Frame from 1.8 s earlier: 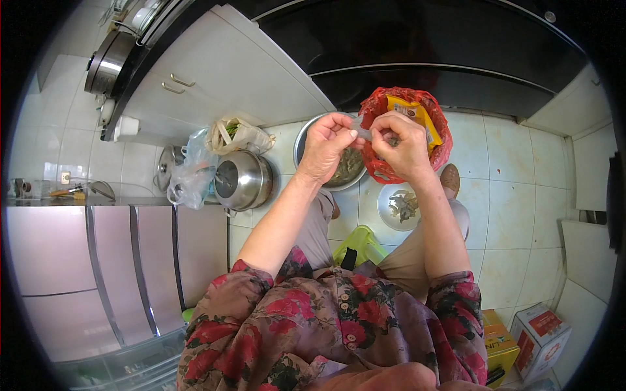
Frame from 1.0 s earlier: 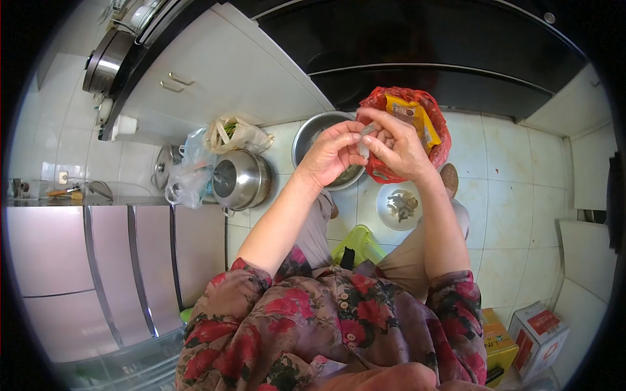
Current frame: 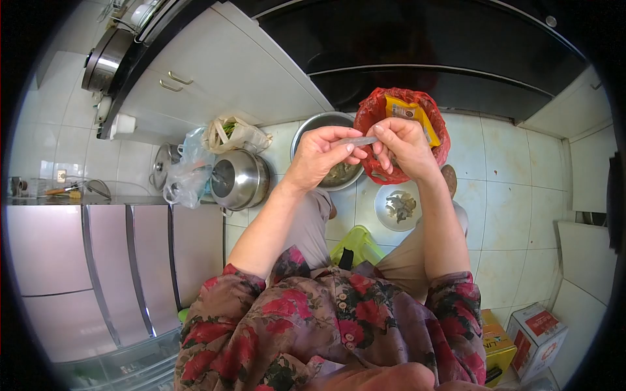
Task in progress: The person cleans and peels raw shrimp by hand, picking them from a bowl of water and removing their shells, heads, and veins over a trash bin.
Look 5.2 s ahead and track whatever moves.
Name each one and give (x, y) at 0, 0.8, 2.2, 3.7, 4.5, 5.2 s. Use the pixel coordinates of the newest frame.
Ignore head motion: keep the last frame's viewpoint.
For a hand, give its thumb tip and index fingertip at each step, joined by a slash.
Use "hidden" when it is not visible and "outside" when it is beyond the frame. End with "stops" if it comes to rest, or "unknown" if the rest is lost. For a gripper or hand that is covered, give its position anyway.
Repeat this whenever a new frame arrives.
raw gray shrimp: (358, 142) (348, 139) (345, 138) (350, 138) (352, 137) (355, 140)
right hand: (377, 128)/(371, 136) (367, 144)/(361, 137) (365, 147)/(366, 140) (370, 144)/(368, 139) (373, 148)/(370, 145) (375, 147)/(371, 144)

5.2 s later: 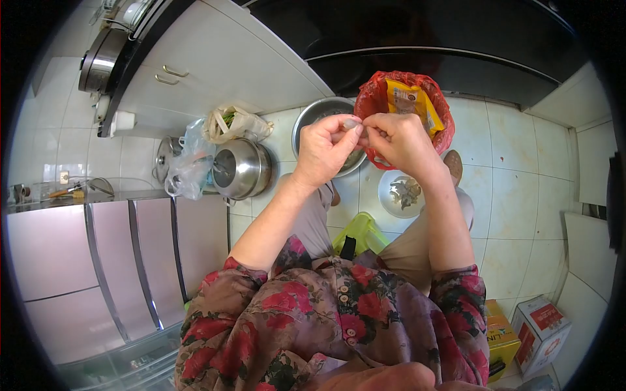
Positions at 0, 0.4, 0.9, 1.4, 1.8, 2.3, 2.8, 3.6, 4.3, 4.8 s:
left hand: (356, 128)/(359, 124) (344, 114)/(349, 106) (341, 121)/(349, 114) (338, 124)/(351, 115) (338, 123)/(351, 115) (344, 136)/(349, 126) (344, 130)/(348, 124) (344, 124)/(348, 117) (338, 121)/(342, 111) (342, 128)/(349, 118)
right hand: (372, 130)/(368, 127) (376, 121)/(366, 112) (364, 126)/(358, 117) (368, 125)/(359, 121) (368, 125)/(360, 123) (362, 142)/(360, 135) (364, 135)/(363, 133) (369, 128)/(368, 123) (365, 122)/(364, 112) (371, 120)/(363, 114)

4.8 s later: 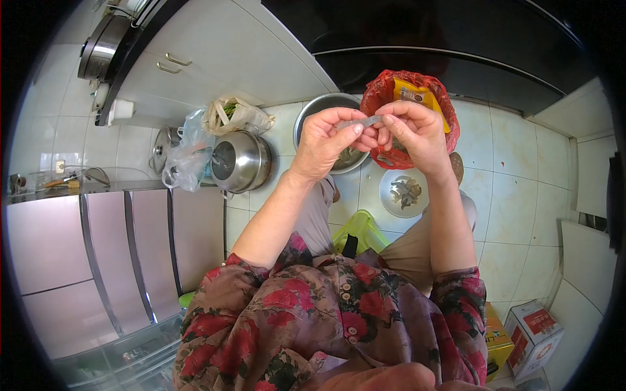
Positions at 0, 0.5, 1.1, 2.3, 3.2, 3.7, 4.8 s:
right hand: (386, 120)/(377, 114) (389, 120)/(379, 115) (379, 123)/(372, 112) (376, 115)/(376, 130) (368, 124)/(366, 124) (370, 123)/(366, 121) (376, 118)/(371, 120)

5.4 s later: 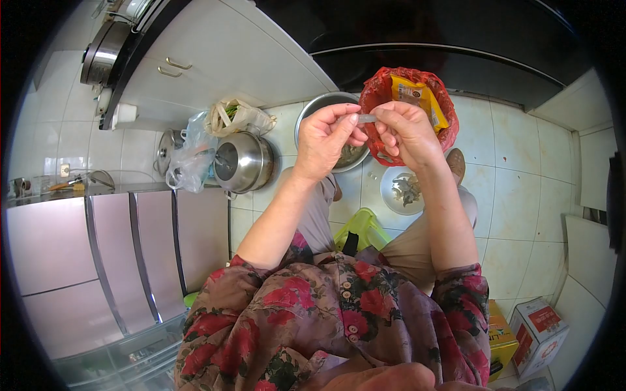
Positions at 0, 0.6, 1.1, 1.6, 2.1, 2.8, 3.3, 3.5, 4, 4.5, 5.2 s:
right hand: (380, 110)/(376, 116) (371, 113)/(372, 107) (369, 130)/(370, 124) (372, 130)/(375, 127) (370, 132)/(373, 129) (370, 134)/(373, 130) (373, 133)/(375, 128) (375, 130)/(378, 126) (367, 130)/(368, 127) (370, 131)/(374, 128) (377, 128)/(378, 122)

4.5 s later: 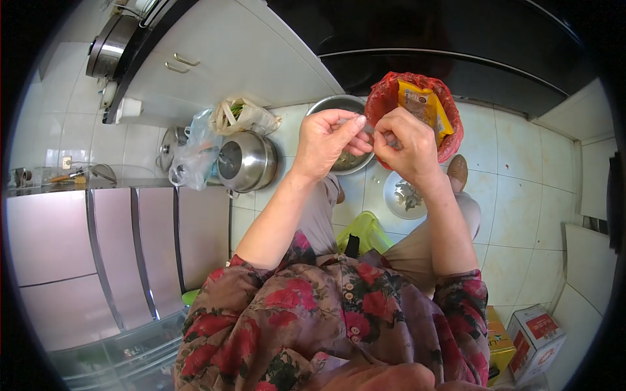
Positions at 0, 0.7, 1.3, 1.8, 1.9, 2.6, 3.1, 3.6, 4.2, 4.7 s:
right hand: (379, 135)/(383, 132) (387, 132)/(388, 127) (375, 142)/(377, 138) (378, 140)/(381, 136) (379, 140)/(383, 137) (377, 140)/(380, 135) (376, 139)/(380, 135) (380, 138)/(383, 135) (383, 137)/(387, 135) (375, 136)/(372, 122)

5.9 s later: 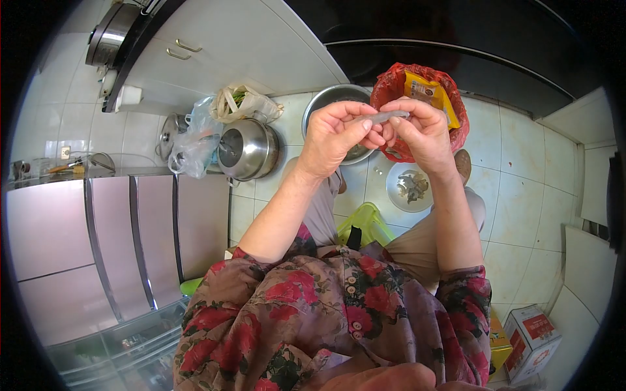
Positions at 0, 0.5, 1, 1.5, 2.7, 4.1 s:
raw gray shrimp: (379, 117) (382, 120) (371, 107) (384, 109) (370, 115) (363, 117)
left hand: (366, 121)/(374, 113) (366, 125)/(374, 117) (364, 117)/(361, 102) (372, 122)/(371, 111) (369, 121)/(369, 110) (368, 117)/(372, 116)
right hand: (393, 120)/(383, 109) (392, 120)/(383, 115) (378, 116)/(373, 115) (382, 116)/(378, 116) (383, 114)/(376, 108) (383, 132)/(385, 129)

